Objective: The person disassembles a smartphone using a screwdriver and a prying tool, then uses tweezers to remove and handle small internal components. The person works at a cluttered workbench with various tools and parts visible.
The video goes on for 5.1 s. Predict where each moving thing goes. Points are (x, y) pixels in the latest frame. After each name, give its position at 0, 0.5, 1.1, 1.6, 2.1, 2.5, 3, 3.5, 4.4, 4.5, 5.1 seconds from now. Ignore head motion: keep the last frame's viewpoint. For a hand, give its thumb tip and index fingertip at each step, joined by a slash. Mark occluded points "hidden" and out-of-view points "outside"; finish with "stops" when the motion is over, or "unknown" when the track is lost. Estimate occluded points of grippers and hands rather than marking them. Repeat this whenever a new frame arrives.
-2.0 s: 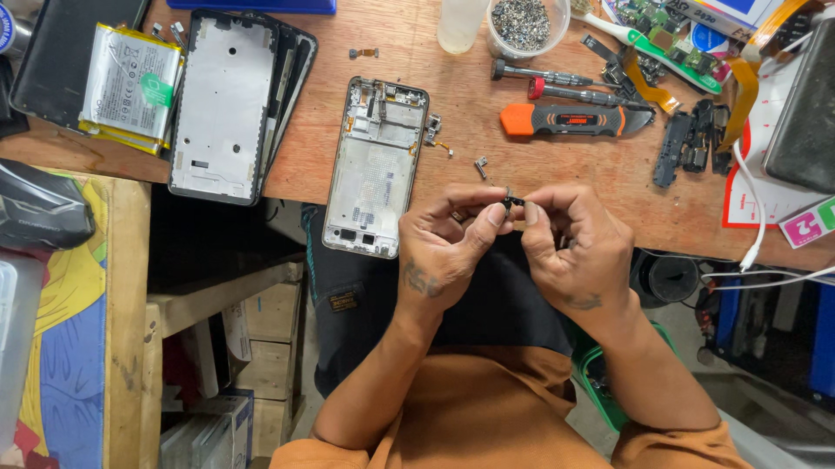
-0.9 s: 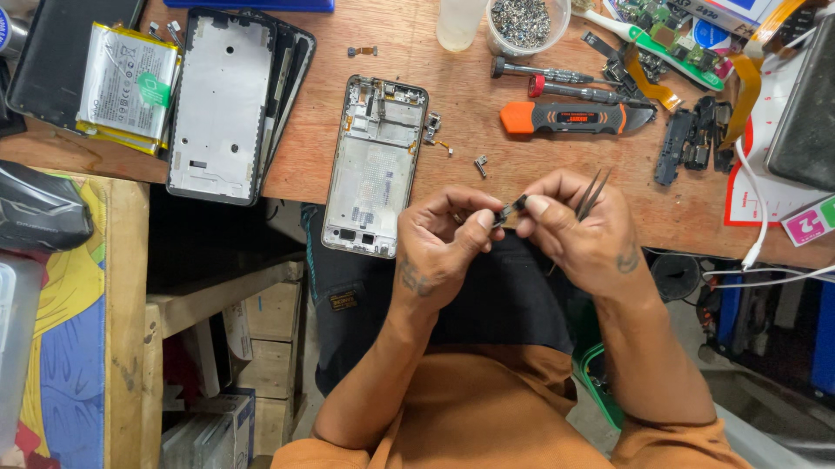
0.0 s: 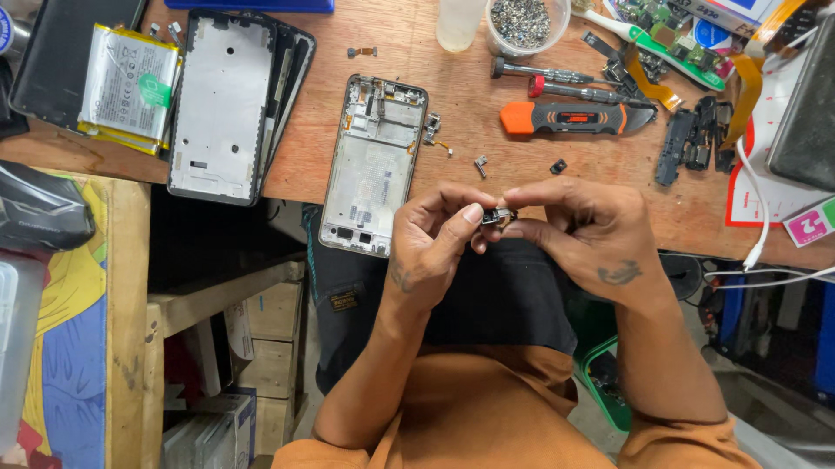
metal tweezers: (574, 227) (583, 220) (594, 212) (585, 207) (590, 215) (593, 216) (584, 235) (565, 237) hidden hidden hidden
left hand: (475, 208)/(489, 203) (496, 214)/(501, 194) (503, 212)/(509, 203) (502, 218)/(513, 206) (503, 219)/(508, 199) (498, 217)/(506, 200) (500, 219)/(503, 199) (499, 215)/(505, 204) (492, 215)/(495, 198) (493, 211)/(496, 193) (497, 217)/(499, 196)
right hand: (514, 226)/(514, 194) (521, 223)/(530, 202) (532, 217)/(539, 197) (537, 215)/(533, 199) (540, 221)/(542, 200) (537, 218)/(537, 194) (523, 224)/(527, 208) (519, 207)/(530, 205) (574, 229)/(567, 158) (564, 217)/(553, 161) (512, 229)/(518, 219)

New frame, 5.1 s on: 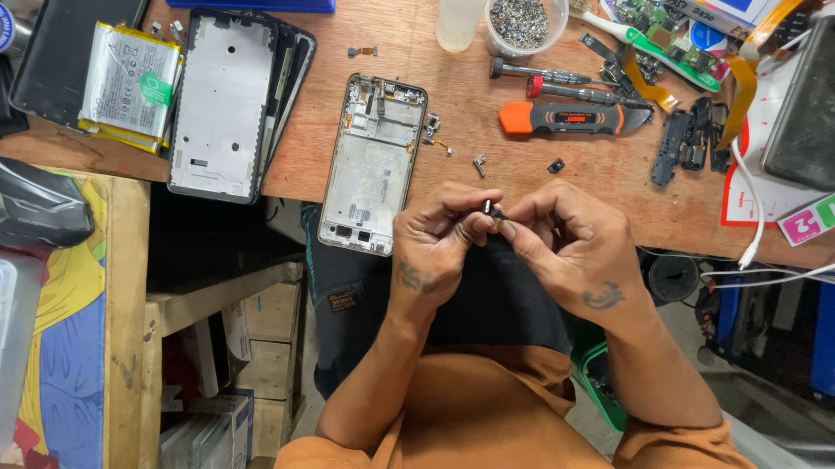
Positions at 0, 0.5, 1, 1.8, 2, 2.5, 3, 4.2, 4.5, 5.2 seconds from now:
silver phone midframe: (373, 164) (373, 164) (373, 164) (373, 164) (373, 164) (373, 164) (373, 164) (373, 164) (381, 162) (402, 169)
small black and silver phone component: (491, 210) (486, 193) (468, 189) (483, 189) (496, 190) (500, 190) (497, 195) (491, 180) (487, 164) hidden
small dark flex cable: (501, 221) (526, 169) (467, 128) (380, 68) stops
metal tweezers: hidden (585, 206) (590, 195) (597, 178) (594, 185) (593, 180) (560, 206) (529, 201) (523, 189) (495, 190)
left hand: (493, 217)/(495, 196) (486, 202)/(490, 180) (472, 199)/(470, 175) (480, 199)/(477, 180) (491, 198)/(495, 181) (488, 187)/(494, 173) (482, 181)/(497, 178) (393, 227)/(334, 168) (393, 228)/(334, 164) (354, 214)/(327, 167)
right hand: (508, 229)/(515, 219) (535, 185)/(543, 177) (365, 67)/(380, 65) (566, 176)/(570, 146) (562, 182)/(564, 147) (571, 178)/(579, 163) (533, 204)/(541, 191) (494, 194)/(502, 176) (487, 178)/(498, 163) (465, 184)/(472, 157)

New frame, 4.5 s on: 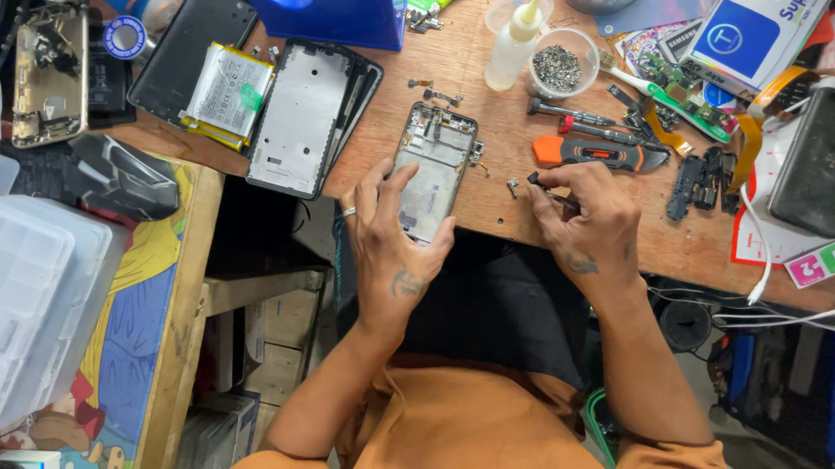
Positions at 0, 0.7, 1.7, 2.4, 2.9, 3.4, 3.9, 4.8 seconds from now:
silver phone midframe: (431, 175) (448, 183) (465, 206) (469, 198) (466, 198) (461, 202) stops
metal tweezers: (564, 201) (542, 197) (523, 150) hidden hidden hidden (574, 171) hidden
left hand: (450, 223)/(412, 163) (423, 205)/(405, 165) (430, 217)/(423, 166) (435, 215)/(431, 159) (432, 214)/(428, 159) (425, 213)/(423, 163) (412, 216)/(411, 165) (416, 206)/(417, 174)
right hand: (532, 190)/(544, 178) (517, 191)/(525, 168) (484, 145)/(492, 138) (487, 133)/(496, 141) (489, 135)/(496, 141) (489, 132)/(494, 139) (541, 168)/(547, 161) (473, 210)/(482, 181)

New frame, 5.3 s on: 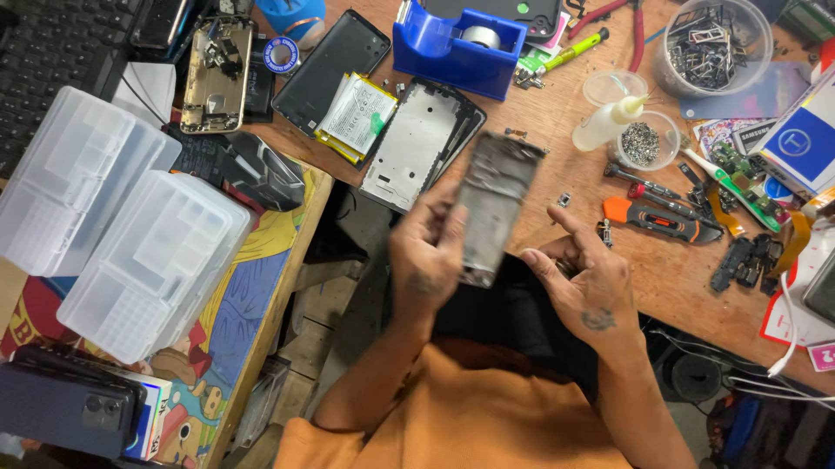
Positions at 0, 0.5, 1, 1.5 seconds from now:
silver phone midframe: (492, 208) (416, 131) (408, 135) (408, 135)
left hand: (465, 204)/(458, 179) (394, 125)/(383, 101) (471, 173)/(466, 145) (578, 220)/(583, 198)
right hand: (531, 253)/(553, 210) (608, 237)/(621, 216) (603, 245)/(630, 222) (605, 236)/(621, 213)

